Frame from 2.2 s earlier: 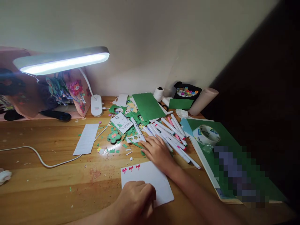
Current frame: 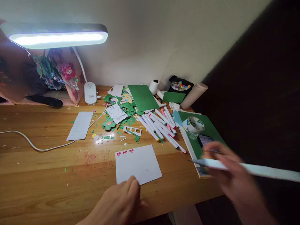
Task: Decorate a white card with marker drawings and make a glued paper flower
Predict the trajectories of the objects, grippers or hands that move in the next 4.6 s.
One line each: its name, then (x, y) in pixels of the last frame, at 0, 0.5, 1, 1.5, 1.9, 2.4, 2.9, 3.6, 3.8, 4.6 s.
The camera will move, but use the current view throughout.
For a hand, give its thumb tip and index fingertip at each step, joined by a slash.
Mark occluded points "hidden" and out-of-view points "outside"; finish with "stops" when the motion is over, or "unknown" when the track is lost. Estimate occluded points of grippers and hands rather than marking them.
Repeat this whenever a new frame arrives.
white marker with dark green end: (248, 170) (159, 146) (158, 147) (158, 148) (158, 147) (160, 147) (159, 147) (161, 145) stops
left hand: (138, 202)/(138, 201) (134, 176)/(142, 162) (135, 177)/(142, 161) (136, 177)/(143, 160) (135, 177)/(143, 161) (135, 177)/(143, 160) (134, 177)/(143, 160) (135, 177)/(146, 164) stops
right hand: (215, 155)/(205, 152) (139, 144)/(146, 147) (138, 144)/(145, 149) (137, 146)/(144, 151) (138, 144)/(145, 149) (141, 145)/(147, 149) (138, 146)/(144, 151) (141, 145)/(148, 150) (141, 144)/(148, 149) (142, 149)/(149, 152)

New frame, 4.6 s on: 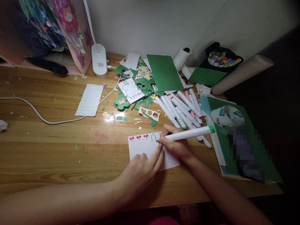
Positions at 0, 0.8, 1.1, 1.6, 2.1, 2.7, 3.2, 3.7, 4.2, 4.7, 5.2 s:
white marker with dark green end: (186, 134) (186, 136) (183, 136) (183, 137) (198, 133) (190, 167) (163, 170) (202, 100) hidden hidden hidden
left hand: (150, 163)/(163, 152) (150, 163)/(163, 152) (149, 163)/(163, 152) (151, 163)/(163, 151) (152, 151)/(157, 139) (158, 161)/(158, 139) (152, 157)/(152, 131) unknown
right hand: (159, 134)/(169, 139) (158, 129)/(164, 136) (156, 130)/(163, 135) (155, 131)/(161, 137) (176, 123)/(172, 131) (162, 156)/(155, 150) (145, 159)/(143, 151) (197, 106)/(198, 101) (188, 116)/(185, 112) (197, 112)/(189, 107) (179, 116)/(178, 113)

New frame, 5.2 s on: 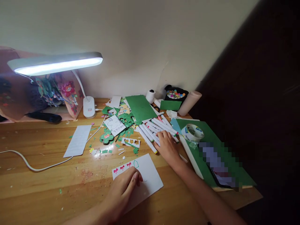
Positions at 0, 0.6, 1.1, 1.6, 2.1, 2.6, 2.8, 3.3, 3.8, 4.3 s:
white marker with light green end: hidden (154, 137) (147, 157) (158, 176) (181, 194) (180, 163) (160, 155) (158, 158) stops
left hand: (138, 173)/(141, 185) (130, 166)/(128, 150) (135, 170)/(131, 168) (140, 180)/(137, 173) (158, 221)/(157, 215) outside/(141, 224) (154, 213)/(143, 200) (154, 215)/(146, 192) stops
right hand: (157, 141)/(156, 138) (160, 141)/(161, 148) (154, 151)/(151, 149) (147, 170)/(151, 180) (152, 212)/(154, 206) (157, 159)/(157, 156) (141, 155)/(144, 156) (140, 158)/(145, 162) stops

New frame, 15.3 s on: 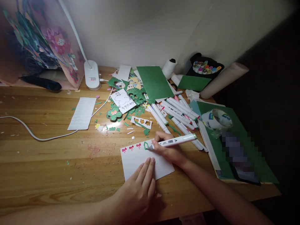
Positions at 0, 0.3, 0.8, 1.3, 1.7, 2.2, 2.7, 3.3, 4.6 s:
white marker with light green end: (172, 142) (173, 141) (173, 141) (174, 139) (175, 140) (174, 141) (175, 142) (175, 141) (191, 167)
left hand: (162, 194)/(155, 175) (162, 193)/(155, 174) (161, 193)/(154, 174) (161, 193)/(154, 174) (162, 194)/(155, 175) (161, 193)/(155, 173) (161, 193)/(155, 173) (162, 195)/(155, 174) (156, 177)/(153, 178)
right hand: (151, 142)/(159, 146) (151, 141)/(160, 146) (152, 141)/(160, 146) (153, 136)/(161, 144) (153, 138)/(161, 144) (152, 138)/(158, 144) (152, 138)/(159, 144) (152, 138)/(158, 144) (160, 166)/(166, 169)

